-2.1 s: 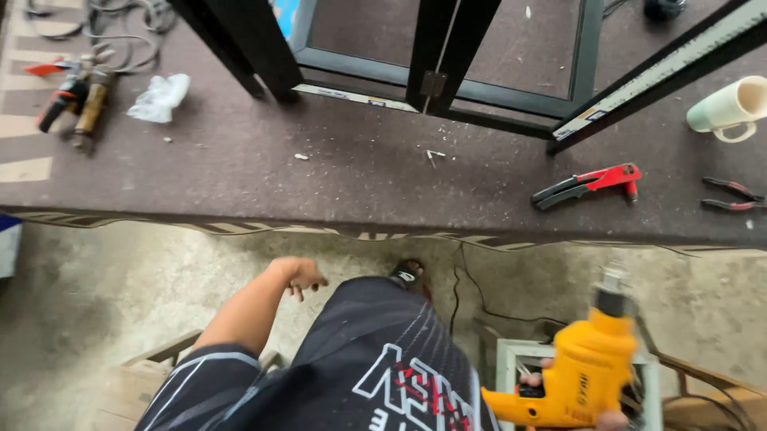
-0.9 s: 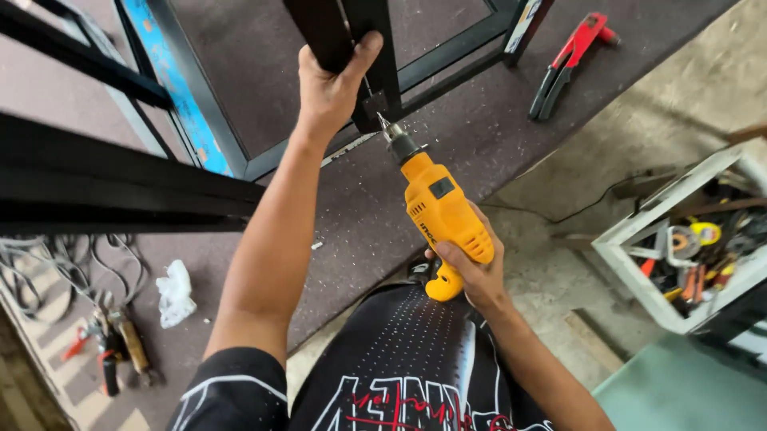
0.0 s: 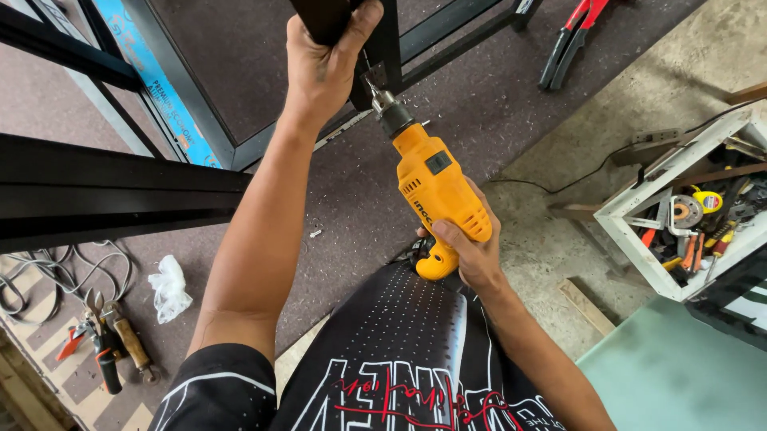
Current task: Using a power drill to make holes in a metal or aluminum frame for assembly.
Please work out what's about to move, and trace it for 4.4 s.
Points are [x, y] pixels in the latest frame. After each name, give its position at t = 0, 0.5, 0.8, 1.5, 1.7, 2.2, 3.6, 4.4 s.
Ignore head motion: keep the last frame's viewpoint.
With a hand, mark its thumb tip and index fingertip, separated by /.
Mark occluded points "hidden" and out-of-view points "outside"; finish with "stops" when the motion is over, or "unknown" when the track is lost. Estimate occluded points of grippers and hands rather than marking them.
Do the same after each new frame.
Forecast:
yellow power drill: [436, 192] [433, 191] [436, 188] [465, 221] [471, 223] [449, 205] [442, 197] [440, 193]
black aluminum door frame with One Sky label: [326, 24] [324, 35] [317, 24] [309, 26] [310, 27] [312, 24] [310, 30] [310, 33]
left hand: [372, 13]/[374, 20] [367, 19]/[374, 35] [371, 6]/[369, 31] [371, 11]/[370, 34] [372, 15]/[364, 40] [378, 18]/[374, 43] [379, 26]/[379, 49] [380, 24]/[375, 56]
right hand: [437, 222]/[449, 176] [443, 213]/[439, 178] [445, 212]/[444, 175] [488, 251]/[465, 207] [499, 257]/[466, 214] [461, 233]/[443, 212] [453, 228]/[448, 188] [439, 226]/[453, 179]

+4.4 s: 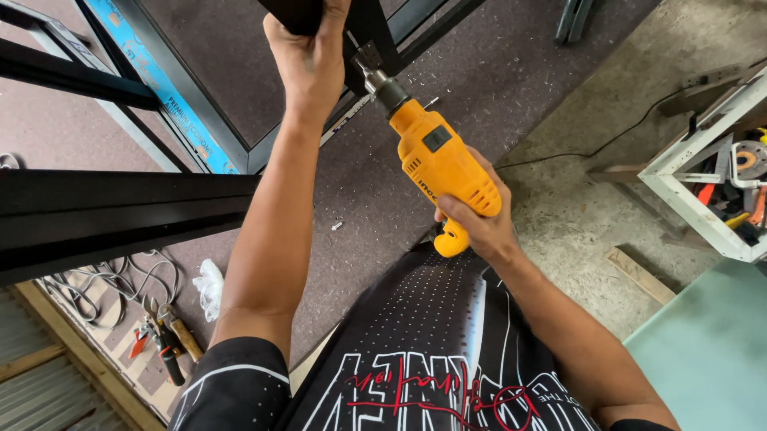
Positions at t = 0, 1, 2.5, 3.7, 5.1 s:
yellow power drill: [441, 165] [458, 193] [447, 183] [430, 167] hidden
black aluminum door frame with One Sky label: [297, 14] [282, 12] [291, 20] outside outside
left hand: outside/[345, 29] [335, 3]/[333, 40] [359, 21]/[365, 14] [355, 6]/[355, 27] [216, 19]/[208, 17]
right hand: [444, 200]/[454, 147] [464, 227]/[467, 174] [455, 202]/[446, 164] [426, 201]/[443, 151] unknown

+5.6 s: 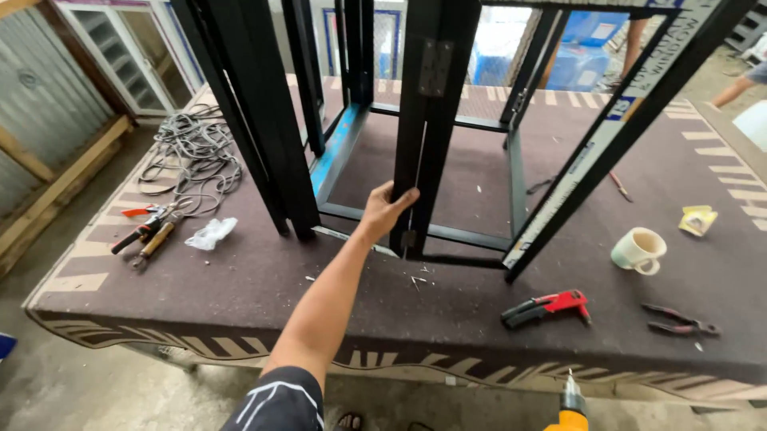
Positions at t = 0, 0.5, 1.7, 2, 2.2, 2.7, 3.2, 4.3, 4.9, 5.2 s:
yellow power drill: hidden outside [451, 254] [462, 267] [465, 267] [463, 267] [467, 275] [484, 292] [480, 296] [466, 278]
black aluminum door frame with One Sky label: [413, 120] [420, 153] [452, 155] [454, 156] [451, 157] [454, 159] stops
left hand: [415, 193]/[410, 194] [435, 160]/[429, 140] [454, 181]/[451, 181] stops

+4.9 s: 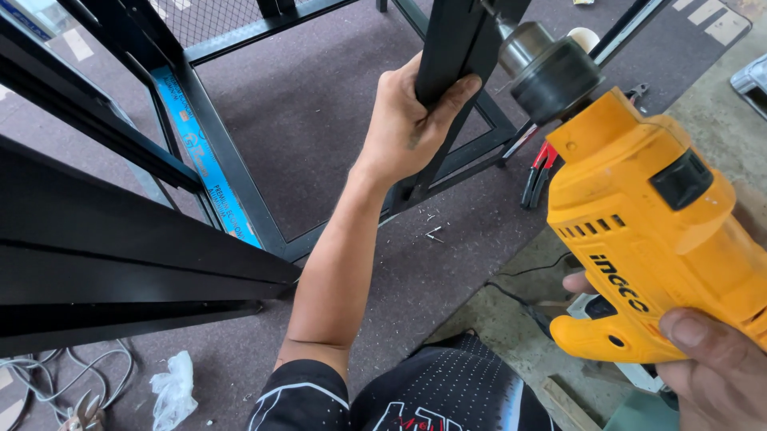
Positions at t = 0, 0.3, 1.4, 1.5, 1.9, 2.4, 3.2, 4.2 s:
yellow power drill: [647, 227] [643, 227] [685, 226] [699, 211] [698, 220] [694, 218] [696, 195] [699, 194]
black aluminum door frame with One Sky label: [446, 48] [442, 48] [420, 17] [412, 4] outside outside outside [457, 5]
left hand: [474, 82]/[466, 82] [473, 81]/[464, 85] [476, 32]/[463, 11] [480, 23]/[462, 8] outside outside outside outside
right hand: [648, 305]/[628, 220] [619, 301]/[639, 220] [728, 309]/[701, 187] [745, 303]/[722, 172] outside/[713, 177] [745, 309]/[723, 180] [733, 282]/[710, 169] [726, 276]/[698, 181]

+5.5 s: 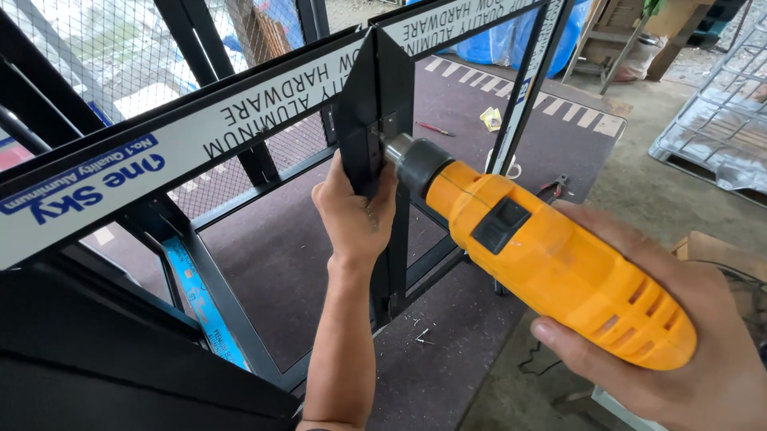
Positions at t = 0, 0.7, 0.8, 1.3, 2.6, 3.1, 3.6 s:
yellow power drill: [539, 254] [524, 240] [517, 244] [630, 328] hidden hidden hidden
black aluminum door frame with One Sky label: [357, 162] [350, 156] [349, 154] [290, 125] [331, 210] [339, 224] [362, 253]
black aluminum door frame with hinges: [398, 198] [398, 198] [398, 198] [398, 198] [486, 213] [575, 192] [575, 192]
left hand: [389, 160]/[377, 152] [393, 160]/[378, 154] [397, 161]/[382, 150] [352, 165]/[338, 142] [540, 238]/[469, 215] [435, 244]/[401, 242] [474, 276]/[429, 274]
right hand: [548, 338]/[557, 222] [559, 288]/[534, 217] [558, 284]/[519, 220] [681, 376]/[627, 314] unknown

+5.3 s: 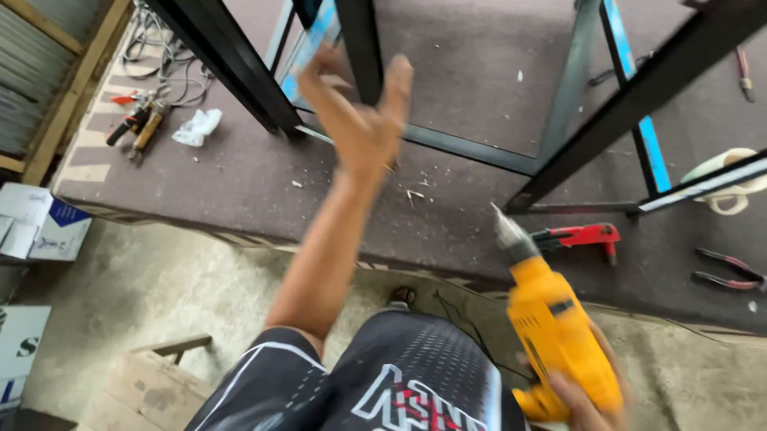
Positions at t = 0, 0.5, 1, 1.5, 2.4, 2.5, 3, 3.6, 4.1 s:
yellow power drill: [557, 335] [464, 165] [446, 86] [412, 54] [380, 80] stops
black aluminum door frame with One Sky label: [362, 48] outside stops
left hand: [404, 58]/[342, 46] [390, 53]/[350, 9] [379, 115]/[365, 43] outside [245, 12]/[222, 8] [248, 23]/[232, 23] [253, 17]/[252, 31] [252, 18]/[248, 25] [249, 18]/[259, 39]
right hand: [561, 412]/[572, 349] [467, 185]/[472, 148] [457, 84]/[452, 65] [419, 48]/[405, 38] [386, 78]/[373, 68] stops

